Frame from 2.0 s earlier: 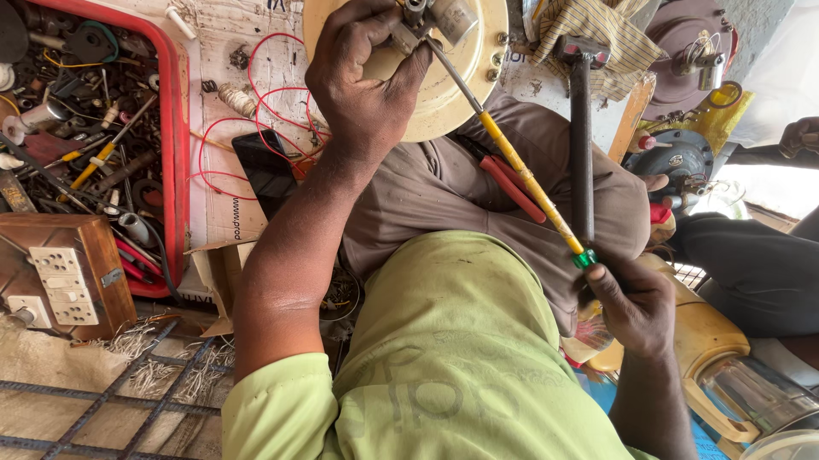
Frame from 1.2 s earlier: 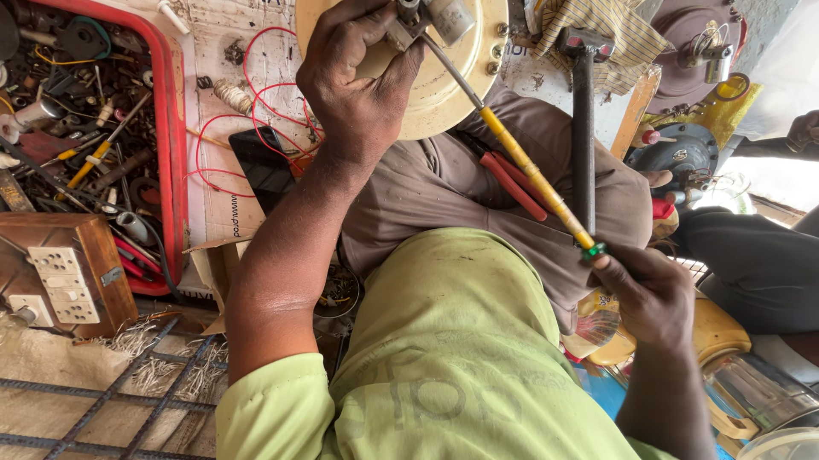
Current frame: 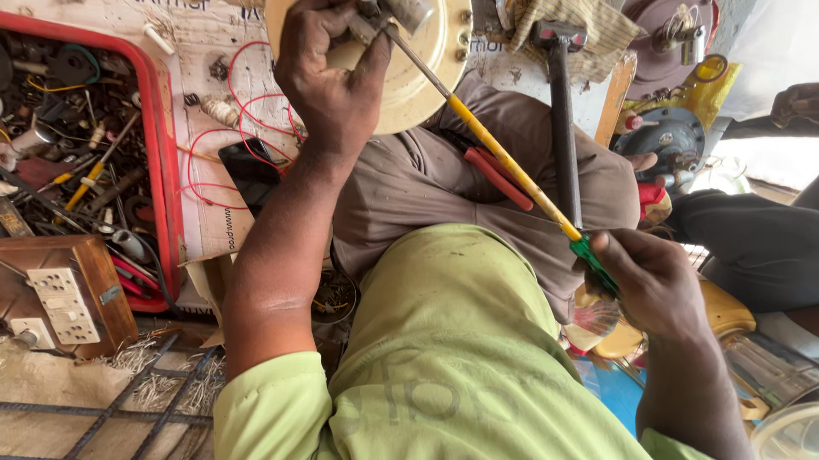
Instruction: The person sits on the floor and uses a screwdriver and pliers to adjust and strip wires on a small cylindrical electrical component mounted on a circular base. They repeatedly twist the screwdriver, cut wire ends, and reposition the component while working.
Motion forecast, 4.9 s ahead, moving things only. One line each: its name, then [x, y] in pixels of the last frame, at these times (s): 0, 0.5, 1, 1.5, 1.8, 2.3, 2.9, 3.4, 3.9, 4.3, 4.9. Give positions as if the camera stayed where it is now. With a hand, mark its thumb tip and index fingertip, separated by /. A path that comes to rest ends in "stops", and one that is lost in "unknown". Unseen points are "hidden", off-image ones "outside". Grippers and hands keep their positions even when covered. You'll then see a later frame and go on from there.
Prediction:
cream round fan motor with cylindrical capacitor: [369, 34] [363, 36] [364, 38] [368, 40] [365, 42] [360, 49] [360, 47] [359, 47] [363, 46] [365, 39] [369, 30]
left hand: [389, 25]/[354, 20] [380, 29]/[351, 20] [386, 28]/[356, 30] [389, 29]/[356, 34] [382, 28]/[349, 34] [380, 30]/[345, 34] [376, 34]/[343, 35] [373, 33]/[341, 37] [377, 31]/[347, 37] [377, 27]/[347, 30] [384, 22]/[349, 23]
right hand: [588, 238]/[575, 249] [591, 235]/[605, 215] [579, 242]/[559, 255] [593, 239]/[609, 215] [589, 248]/[603, 223] [588, 235]/[568, 251] [588, 233]/[574, 233] [598, 240]/[608, 216] [583, 240]/[567, 229] [588, 240]/[596, 222] [580, 245]/[585, 235]

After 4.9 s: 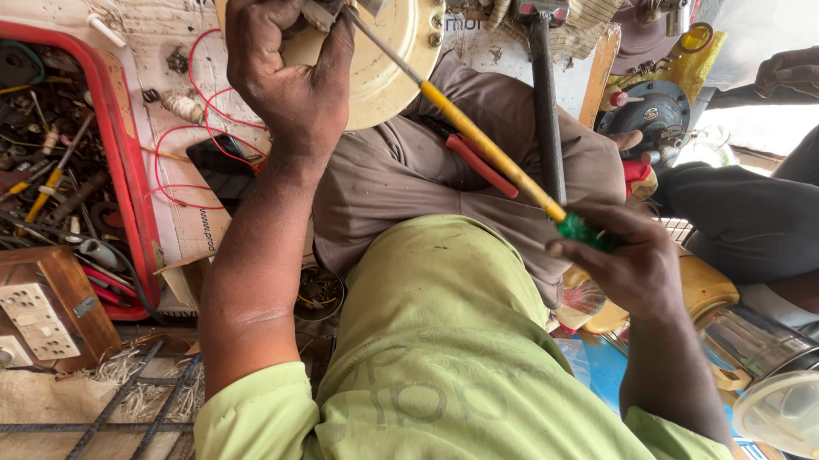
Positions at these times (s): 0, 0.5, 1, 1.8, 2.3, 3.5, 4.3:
long yellow screwdriver with green handle: [495, 153] [493, 151] [493, 145] [497, 134] [490, 141] [482, 137] [493, 166]
left hand: [348, 13]/[309, 16] [344, 17]/[311, 19] [347, 9]/[319, 9] [346, 9]/outside [343, 9]/[319, 18] [328, 1]/outside outside
right hand: [569, 237]/[573, 226] [574, 226]/[566, 232] [580, 221]/[570, 225] [574, 221]/[588, 198] [565, 230]/[579, 210] [558, 248]/[556, 229] [560, 263]/[552, 233]

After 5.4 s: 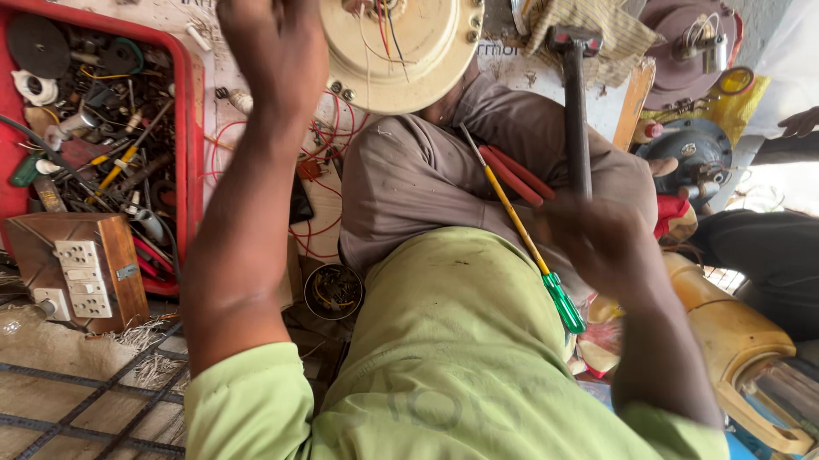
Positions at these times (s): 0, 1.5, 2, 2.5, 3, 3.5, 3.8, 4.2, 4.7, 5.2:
hammer with dark metal handle: [577, 121] [577, 121] [577, 121] [577, 121] [577, 121] [577, 121] [577, 121] [577, 121] [606, 113] [616, 120]
right hand: [549, 234]/[543, 211] [595, 139]/[597, 135] [589, 170]/[590, 163] [595, 168]/[597, 180] [690, 273]/[691, 269] [611, 302]/[647, 287] [637, 319]/[649, 311] [748, 201]/[754, 191] [627, 167]/[639, 126] [639, 172]/[641, 161]

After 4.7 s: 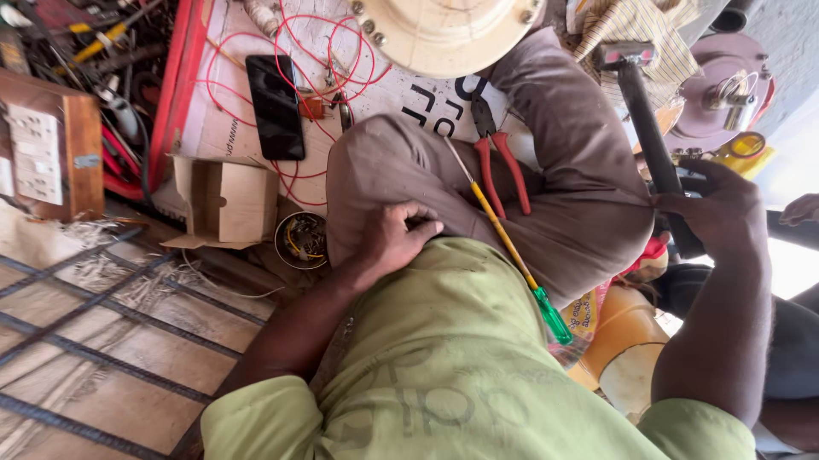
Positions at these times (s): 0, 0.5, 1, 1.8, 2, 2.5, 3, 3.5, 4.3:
red-handled wire stripper: hidden hidden hidden outside outside outside [581, 192] [578, 199] [608, 49]
hammer with dark metal handle: [653, 143] [688, 171] [745, 215] stops
left hand: [439, 225]/[431, 216] [453, 210]/[447, 203] [416, 213]/[416, 204] [433, 205]/[437, 213] [425, 196]/[428, 203] [576, 223]/[579, 159] [526, 201]/[519, 221] [543, 240]/[571, 223] outside
right hand: [659, 202]/[682, 165] [660, 212]/[663, 203] [630, 89]/[663, 73] outside outside outside [611, 230]/[588, 172] [563, 229]/[541, 191] [564, 91]/[613, 14]

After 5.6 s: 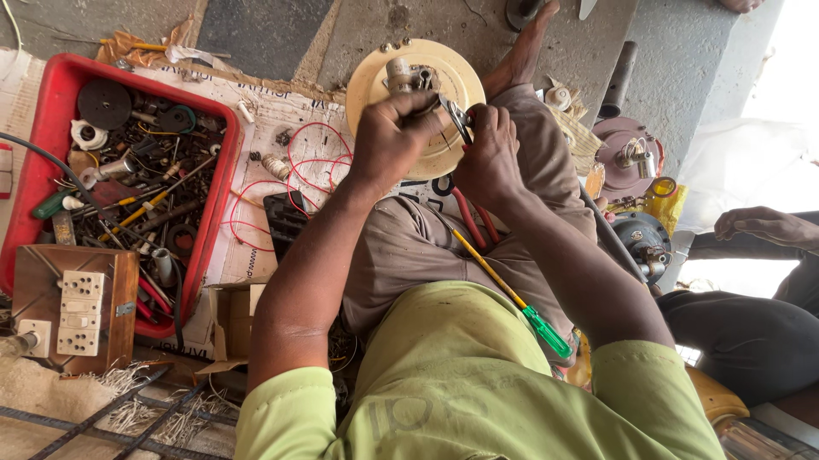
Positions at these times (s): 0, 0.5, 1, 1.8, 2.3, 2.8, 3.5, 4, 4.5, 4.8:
red-handled wire stripper: [461, 128] [515, 121] [497, 152] [470, 197] stops
left hand: [448, 118]/[443, 103] [447, 124]/[418, 118] [400, 106]/[404, 92] [443, 126]/[445, 121] [447, 126]/[451, 121] [451, 128]/[451, 130] [445, 118]/[424, 99] [444, 119]/[424, 96] [445, 117]/[425, 99] [447, 121]/[427, 105]
right hand: [471, 152]/[472, 112] [486, 159]/[497, 137] [482, 177]/[499, 169] [456, 131]/[455, 127] [463, 134]/[463, 126] [465, 128]/[464, 124] [460, 123]/[456, 120] [456, 131]/[458, 122] [479, 132]/[471, 105] [459, 130]/[461, 125]

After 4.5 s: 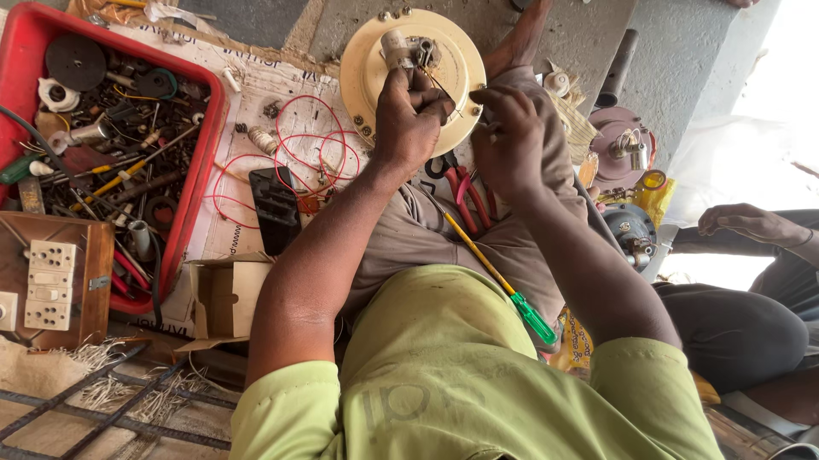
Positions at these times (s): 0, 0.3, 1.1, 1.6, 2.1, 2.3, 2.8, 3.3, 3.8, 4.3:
red-handled wire stripper: [467, 184] [467, 184] [467, 184] [467, 184] [467, 184] [467, 184] [463, 187] [539, 173] [550, 243] [505, 165]
left hand: [447, 102]/[426, 82] [449, 107]/[428, 89] [448, 105]/[427, 92] [450, 109]/[455, 89] [435, 114]/[447, 102] [435, 114]/[442, 102] [427, 124]/[432, 109] [431, 128]/[439, 95] [447, 99]/[448, 98] [456, 96]/[458, 95]
right hand: [483, 120]/[476, 91] [461, 117]/[464, 111] [460, 109]/[455, 116] [459, 122]/[460, 109] [463, 102]/[451, 114] [458, 102]/[453, 119] [445, 181]/[479, 176] [553, 199]/[546, 180] [538, 260]/[556, 219] [478, 200]/[501, 158]

